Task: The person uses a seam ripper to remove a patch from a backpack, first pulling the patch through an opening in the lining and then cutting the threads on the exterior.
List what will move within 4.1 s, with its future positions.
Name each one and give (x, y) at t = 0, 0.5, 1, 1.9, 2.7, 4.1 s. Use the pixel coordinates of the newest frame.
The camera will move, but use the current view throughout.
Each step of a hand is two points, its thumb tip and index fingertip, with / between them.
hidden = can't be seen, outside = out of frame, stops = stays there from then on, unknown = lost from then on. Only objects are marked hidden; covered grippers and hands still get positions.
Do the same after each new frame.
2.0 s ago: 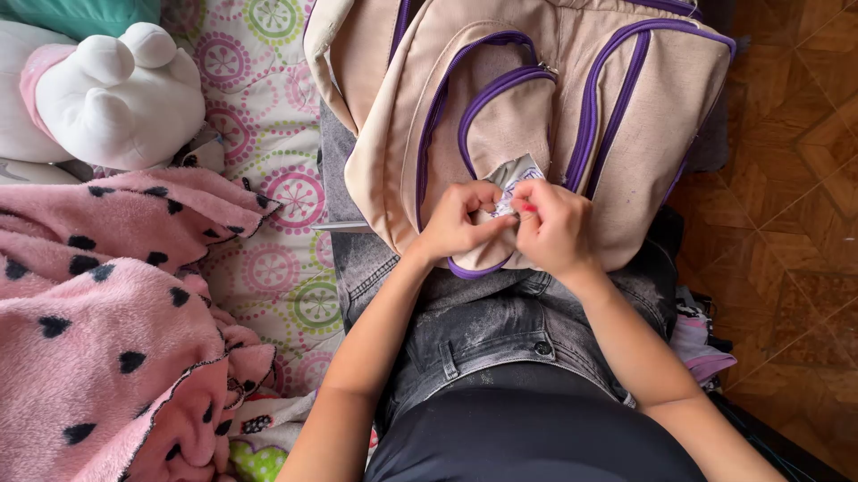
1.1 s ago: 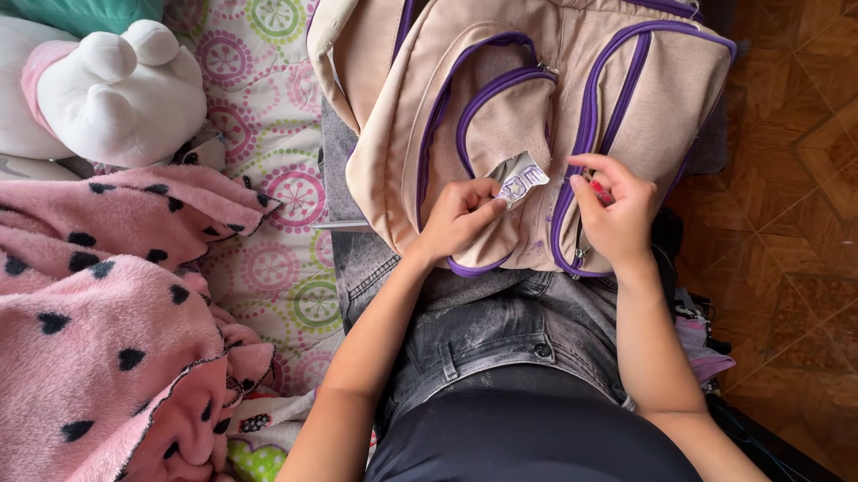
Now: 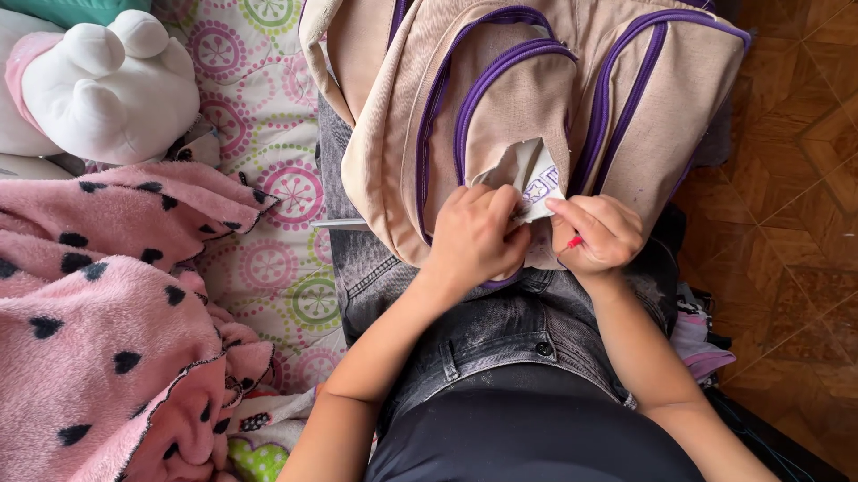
red-handled seam ripper: (574, 242) (562, 244) (570, 230) (571, 223) (568, 219) (560, 226)
left hand: (527, 228)/(510, 211) (512, 226)/(506, 223) (509, 208)/(482, 222) (523, 226)/(523, 198) (520, 211)/(519, 191) (522, 209)/(502, 211)
right hand: (557, 201)/(551, 202) (553, 208)/(540, 207) (540, 209)/(568, 190) (539, 209)/(549, 184) (536, 204)/(548, 178) (545, 217)/(546, 206)

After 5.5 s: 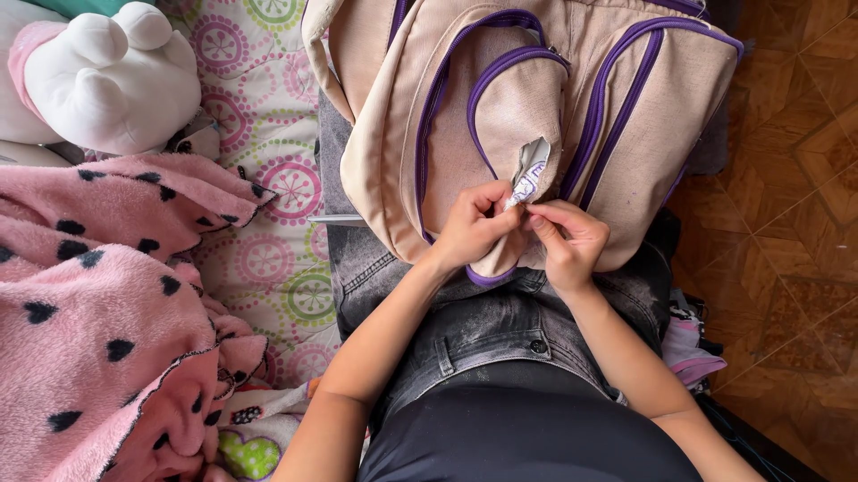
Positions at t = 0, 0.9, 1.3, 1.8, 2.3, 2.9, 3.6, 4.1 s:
red-handled seam ripper: (547, 222) (553, 227) (553, 226) (547, 226) (549, 210) (555, 184) (600, 176) (541, 202)
left hand: (518, 214)/(507, 221) (511, 205)/(497, 216) (512, 206)/(500, 216) (514, 208)/(503, 218) (512, 219)/(500, 217) (517, 209)/(500, 211) (503, 198)/(505, 188) (507, 207)/(507, 195)
right hand: (533, 213)/(530, 207) (532, 210)/(532, 203) (530, 208)/(530, 201) (526, 206)/(529, 201) (515, 207)/(524, 186) (519, 185)/(516, 183) (561, 180)/(573, 169) (511, 202)/(531, 215)

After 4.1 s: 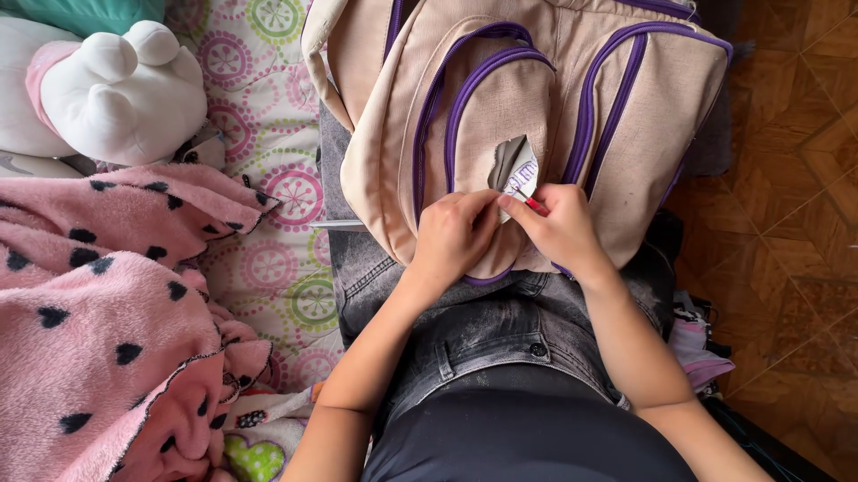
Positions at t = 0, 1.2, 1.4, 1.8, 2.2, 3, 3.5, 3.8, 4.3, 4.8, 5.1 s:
red-handled seam ripper: (532, 204) (562, 211) (568, 210) (565, 195) (551, 225) (531, 222) (556, 207) (554, 212) (546, 217) stops
left hand: (497, 209)/(497, 197) (508, 221)/(510, 203) (531, 227)/(519, 215) (519, 213)/(501, 216) (511, 212)/(501, 218) (511, 210)/(497, 219) (517, 212)/(505, 224) (499, 207)/(504, 194) (506, 216)/(506, 204) (510, 218)/(505, 207) (516, 216)/(503, 217)
right hand: (502, 204)/(522, 216) (541, 210)/(538, 227) (544, 207)/(538, 221) (561, 202)/(571, 181) (533, 218)/(535, 211) (524, 218)/(529, 214) (538, 207)/(549, 195) (520, 202)/(520, 194) (518, 208)/(516, 217) stops

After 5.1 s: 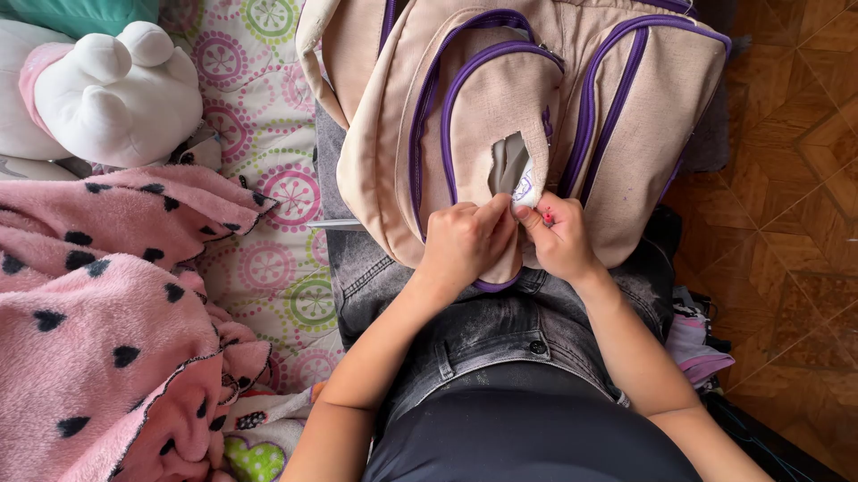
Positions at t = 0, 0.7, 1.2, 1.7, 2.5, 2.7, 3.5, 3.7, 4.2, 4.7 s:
beige backpack with purple trim: (517, 111) (516, 127) (516, 116) (516, 114) (528, 115) (531, 122) (523, 127) (527, 125) (520, 118) (519, 122)
red-handled seam ripper: (548, 218) (550, 242) (538, 242) (539, 239) (587, 221) (592, 220) (715, 248) (695, 227) hidden hidden
left hand: (513, 213)/(500, 215) (460, 175)/(467, 181) (526, 195)/(530, 173) (540, 171)/(540, 169) (510, 229)/(550, 185) (519, 235)/(543, 189) (615, 292)/(646, 220) (598, 277)/(623, 229) (554, 241)/(537, 235) (537, 227)/(533, 181)
right hand: (518, 207)/(516, 215) (521, 225)/(517, 223) (509, 217)/(511, 222) (505, 215)/(511, 214) (565, 210)/(556, 217) (571, 207)/(560, 201) (702, 223)/(667, 244) (631, 222)/(658, 237) (579, 224)/(577, 184) (575, 231)/(568, 186)

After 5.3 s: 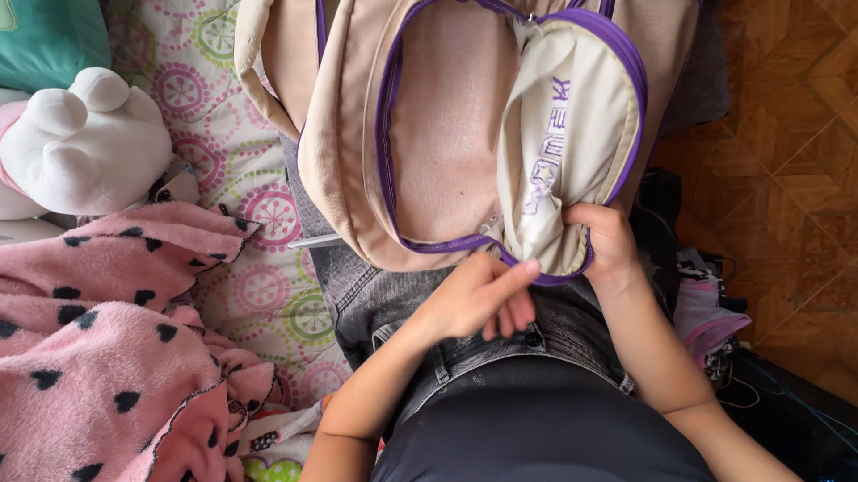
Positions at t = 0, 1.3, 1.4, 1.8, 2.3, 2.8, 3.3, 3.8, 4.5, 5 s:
red-handled seam ripper: hidden (577, 202) (568, 196) (567, 195) (543, 171) (547, 176) (546, 178) (541, 179) (537, 185) (532, 183)
left hand: (536, 272)/(520, 320) (512, 225)/(522, 191) (505, 222)/(519, 180) (512, 198)/(531, 191) (522, 203)/(536, 190) (520, 215)/(542, 200) (519, 221)/(541, 204) (517, 215)/(542, 199) (520, 220)/(540, 197) (511, 199)/(534, 190)
right hand: (568, 211)/(549, 168) (530, 190)/(566, 190) (533, 180)/(565, 181) (530, 215)/(562, 199) (547, 172)/(539, 157) (553, 170)/(547, 158) (547, 172)/(544, 160) (546, 172)/(543, 161) (536, 182)/(540, 172) (530, 179)/(534, 169)

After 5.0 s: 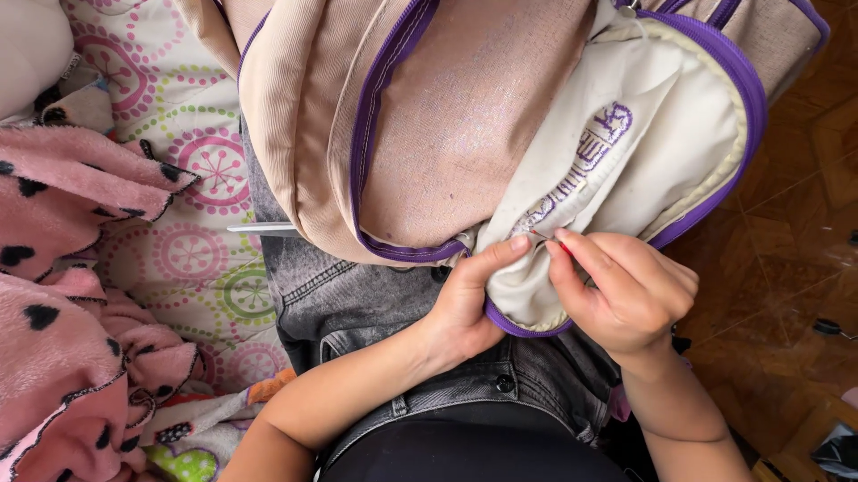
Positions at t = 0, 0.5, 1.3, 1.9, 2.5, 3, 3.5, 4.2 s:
red-handled seam ripper: (560, 245) (563, 247) (564, 248) (566, 242) (566, 245) (565, 244) (559, 243) (541, 242)
right hand: (559, 237)/(569, 229) (568, 239)/(578, 228) (565, 240)/(576, 231) (567, 239)/(568, 224) (572, 238)/(569, 228) (572, 238)/(571, 228) (565, 234)/(562, 224) (546, 234)/(549, 227)

